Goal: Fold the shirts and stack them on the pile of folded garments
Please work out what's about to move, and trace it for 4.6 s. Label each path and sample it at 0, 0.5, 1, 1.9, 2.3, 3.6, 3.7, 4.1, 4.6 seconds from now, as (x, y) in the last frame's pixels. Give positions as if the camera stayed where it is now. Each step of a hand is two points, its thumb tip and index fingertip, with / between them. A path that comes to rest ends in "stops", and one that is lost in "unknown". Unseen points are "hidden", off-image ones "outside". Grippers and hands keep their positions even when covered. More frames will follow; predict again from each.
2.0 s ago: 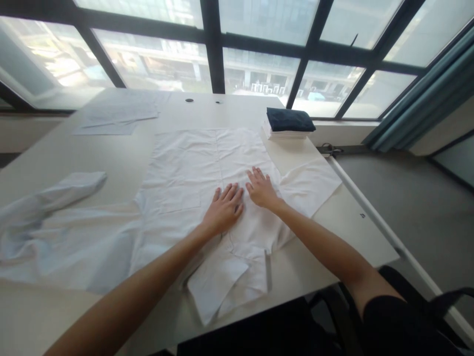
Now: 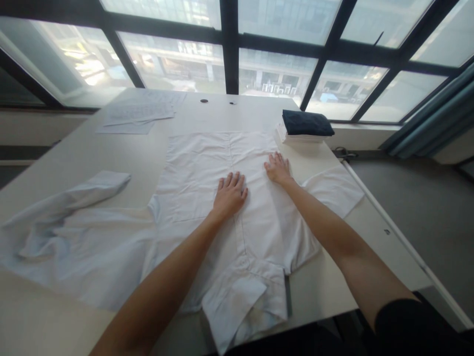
right hand: (266, 163)/(270, 154) (246, 167)/(246, 157) unknown

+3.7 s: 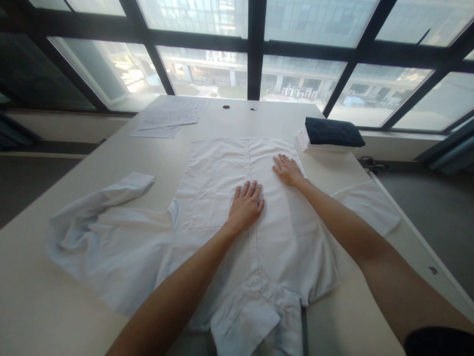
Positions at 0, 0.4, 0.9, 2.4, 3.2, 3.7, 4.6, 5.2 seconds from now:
right hand: (274, 167)/(274, 158) (282, 162)/(283, 154) (259, 180)/(258, 169) (282, 168)/(285, 160) unknown

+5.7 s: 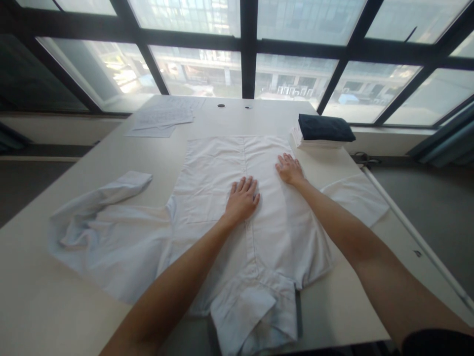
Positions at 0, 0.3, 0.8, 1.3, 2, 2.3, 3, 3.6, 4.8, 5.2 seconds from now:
white button-up shirt: (243, 212) (243, 212) (244, 212) (246, 213) (244, 214) (245, 214) (244, 210) (241, 208) (241, 200) (243, 200)
right hand: (277, 164)/(279, 156) (281, 163)/(283, 155) (249, 177)/(247, 170) (267, 171)/(269, 162) stops

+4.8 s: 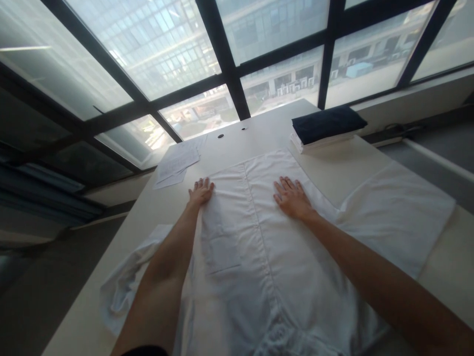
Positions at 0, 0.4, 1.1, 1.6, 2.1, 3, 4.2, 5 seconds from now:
white button-up shirt: (259, 229) (260, 230) (262, 232) (266, 237) (266, 239) (269, 242) stops
left hand: (213, 183)/(207, 178) (245, 182)/(243, 172) (256, 194)/(249, 183) (260, 202)/(255, 191) (260, 203)/(255, 191) unknown
right hand: (276, 196)/(275, 183) (276, 196)/(275, 183) (276, 195)/(275, 183) (276, 195)/(276, 183) (276, 195)/(276, 183) (288, 186)/(290, 175) (265, 194)/(257, 184) (253, 183)/(248, 176)

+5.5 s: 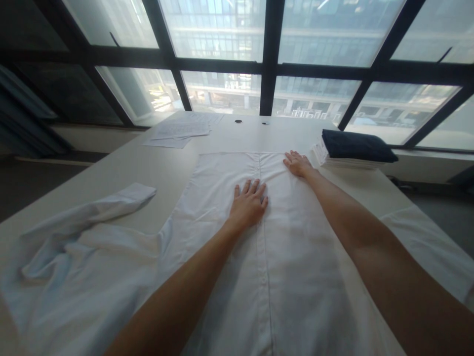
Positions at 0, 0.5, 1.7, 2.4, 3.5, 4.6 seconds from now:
right hand: (284, 159)/(285, 153) (277, 165)/(279, 157) (284, 182)/(284, 171) (295, 193)/(296, 182) stops

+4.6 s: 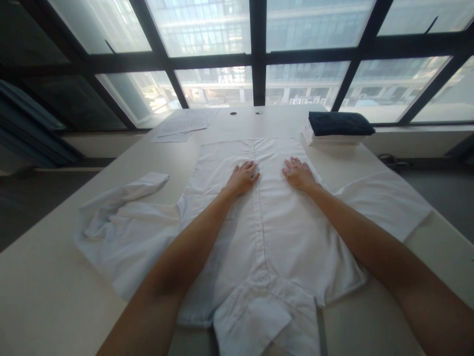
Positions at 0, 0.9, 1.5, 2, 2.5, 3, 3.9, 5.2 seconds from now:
left hand: (259, 174)/(258, 165) (257, 168)/(256, 159) (230, 155)/(241, 154) (192, 158)/(196, 151) (236, 154)/(253, 148) (227, 160)/(239, 156) (264, 176)/(262, 165) (263, 174)/(261, 164)
right hand: (284, 169)/(286, 161) (284, 169)/(286, 161) (284, 169)/(285, 161) (284, 169)/(285, 162) (284, 170)/(285, 162) (284, 170)/(285, 162) (284, 169)/(283, 161) (277, 138)/(279, 133)

